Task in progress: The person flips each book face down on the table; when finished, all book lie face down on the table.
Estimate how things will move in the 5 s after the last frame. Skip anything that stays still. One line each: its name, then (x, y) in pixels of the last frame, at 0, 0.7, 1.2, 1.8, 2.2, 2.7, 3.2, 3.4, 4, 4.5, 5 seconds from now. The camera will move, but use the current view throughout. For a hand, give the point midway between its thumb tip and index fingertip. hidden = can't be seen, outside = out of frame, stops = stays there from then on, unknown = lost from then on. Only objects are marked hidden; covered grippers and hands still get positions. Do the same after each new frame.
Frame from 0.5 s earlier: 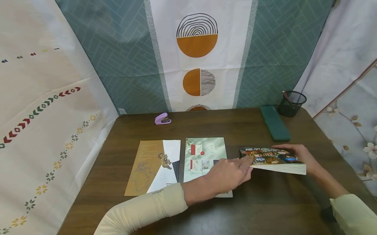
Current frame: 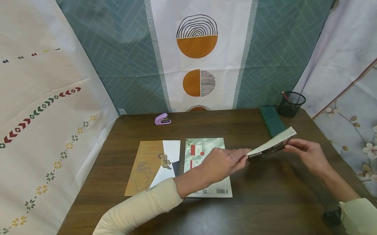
black paperback book: (272, 145) (260, 140) (254, 152) (252, 158) (253, 160) stops
left hand: (246, 156) (231, 156) (234, 171) (241, 183) (243, 184) (243, 187) (241, 189) (239, 187) (226, 159) stops
right hand: (284, 146) (287, 128) (273, 126) (259, 130) (256, 131) (255, 132) (253, 134) (253, 135) (265, 146) (272, 153) (272, 156)

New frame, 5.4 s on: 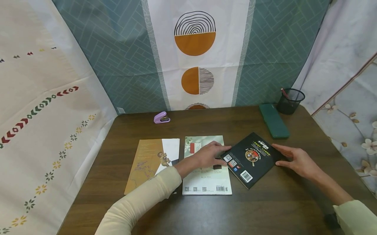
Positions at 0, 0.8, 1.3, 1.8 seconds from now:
black paperback book: (251, 159) (253, 162) (255, 165) (256, 167)
left hand: (228, 156) (231, 170) (236, 182) (239, 187)
right hand: (272, 155) (270, 149) (264, 145) (261, 146)

